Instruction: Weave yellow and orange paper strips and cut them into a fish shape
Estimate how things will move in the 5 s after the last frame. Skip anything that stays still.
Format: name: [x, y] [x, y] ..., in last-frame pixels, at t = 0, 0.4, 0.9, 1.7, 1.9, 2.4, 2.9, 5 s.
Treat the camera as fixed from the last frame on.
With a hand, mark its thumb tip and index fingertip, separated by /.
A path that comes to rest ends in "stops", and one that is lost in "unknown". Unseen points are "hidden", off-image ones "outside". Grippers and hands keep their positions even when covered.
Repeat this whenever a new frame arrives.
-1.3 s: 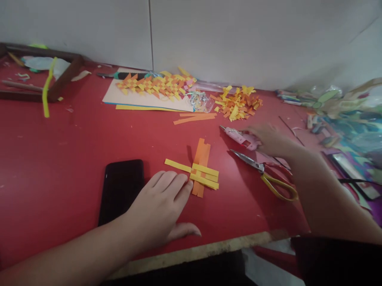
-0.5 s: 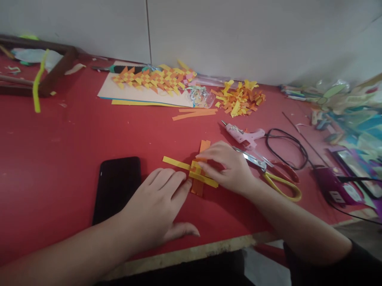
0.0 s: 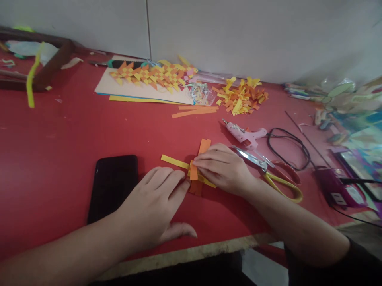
pink hot glue gun: [241, 133] [241, 133] [241, 133] [241, 133] [241, 133] [241, 133] [241, 133] [233, 162]
left hand: [198, 231]/[186, 182] [200, 227]/[186, 186] [191, 205]/[191, 181] [198, 216]/[189, 179] [198, 217]/[189, 178] [199, 220]/[190, 178] [199, 217]/[188, 176] [198, 228]/[196, 185]
right hand: [199, 167]/[193, 167] [199, 170]/[192, 169] [198, 172]/[192, 170] [194, 180]/[193, 168] [194, 181]/[192, 169] [197, 179]/[193, 169] [203, 178]/[192, 171] [233, 165]/[234, 166]

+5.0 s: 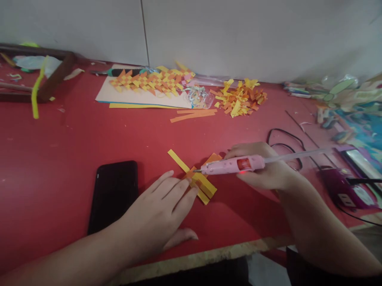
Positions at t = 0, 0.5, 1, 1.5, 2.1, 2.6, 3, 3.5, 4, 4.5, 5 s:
pink hot glue gun: [232, 165] [225, 165] [223, 164] [221, 169] [221, 138] stops
left hand: [198, 234]/[196, 190] [198, 236]/[195, 190] [198, 238]/[195, 190] [199, 240]/[195, 190] [197, 235]/[193, 186] [198, 237]/[190, 185] [197, 237]/[190, 186] [201, 241]/[192, 184] [199, 237]/[193, 179] [200, 243]/[194, 179] [200, 241]/[194, 177]
right hand: [233, 168]/[234, 169] [233, 170]/[235, 172] [235, 169]/[242, 172] [234, 169]/[242, 171] [231, 138]/[215, 132] [196, 172]/[188, 167] [197, 172]/[192, 172] [207, 189]/[200, 190] [211, 190]/[202, 193] [216, 199]/[201, 194] [215, 198]/[200, 193]

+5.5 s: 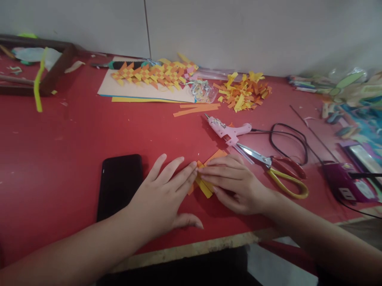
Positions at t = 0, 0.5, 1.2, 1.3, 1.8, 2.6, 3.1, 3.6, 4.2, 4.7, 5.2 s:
woven yellow and orange paper strips: [201, 175] [201, 176] [198, 178] [197, 178] [197, 177] [198, 176] [197, 175] [197, 175] [195, 178] stops
left hand: [205, 224]/[197, 172] [205, 226]/[196, 171] [205, 228]/[195, 175] [205, 229]/[193, 175] [188, 189]/[192, 182] [188, 190]/[194, 180] [191, 191]/[192, 185] [191, 192]/[194, 181] [187, 187]/[192, 178] stops
right hand: [216, 184]/[202, 178] [215, 188]/[201, 184] [205, 187]/[202, 178] [205, 190]/[201, 178] [201, 172]/[198, 166] [203, 167]/[198, 170] [201, 170]/[197, 170] [211, 177]/[198, 171] [207, 182]/[195, 176] [197, 187]/[190, 179] [197, 185]/[190, 183]

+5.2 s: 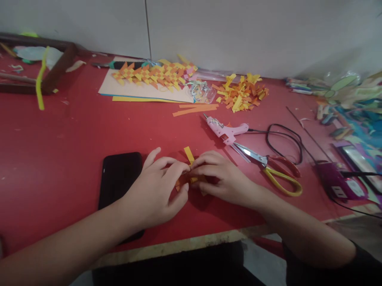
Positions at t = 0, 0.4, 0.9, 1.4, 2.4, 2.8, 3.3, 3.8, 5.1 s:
left hand: [184, 183]/[188, 174] [184, 187]/[188, 175] [178, 185]/[189, 168] [178, 180]/[185, 157] [184, 182]/[184, 175] [188, 187]/[191, 179] [193, 194]/[192, 179] [193, 192]/[192, 176] [195, 200]/[195, 177]
right hand: [195, 182]/[188, 180] [198, 184]/[190, 181] [199, 184]/[194, 182] [200, 189]/[187, 174] [192, 184]/[192, 181] [205, 160]/[199, 159] [200, 163]/[205, 159] [199, 162]/[206, 151] [243, 141]/[229, 124]

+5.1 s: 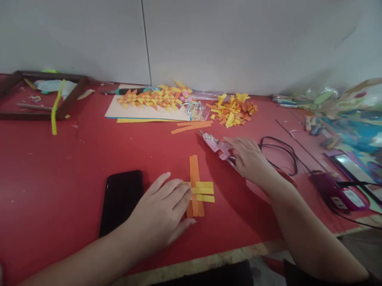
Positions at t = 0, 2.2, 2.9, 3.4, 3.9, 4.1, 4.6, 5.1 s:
pink hot glue gun: [217, 146] hidden [223, 189] [223, 195] [222, 195] [252, 181] [237, 144] [233, 142]
left hand: [195, 217]/[194, 193] [194, 228]/[191, 200] stops

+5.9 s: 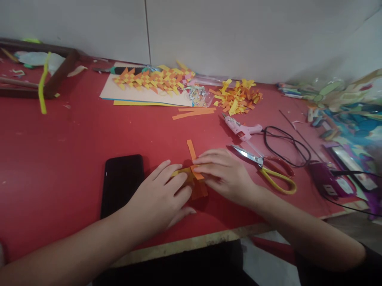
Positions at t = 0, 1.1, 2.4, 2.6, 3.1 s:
left hand: [194, 208]/[188, 188] [194, 210]/[189, 188] [195, 209]/[190, 187] [196, 207]/[192, 181] [195, 206]/[191, 180]
right hand: [200, 172]/[194, 172] [203, 178]/[196, 178] [203, 179]/[193, 179] [203, 181]/[193, 179] [204, 186]/[195, 181]

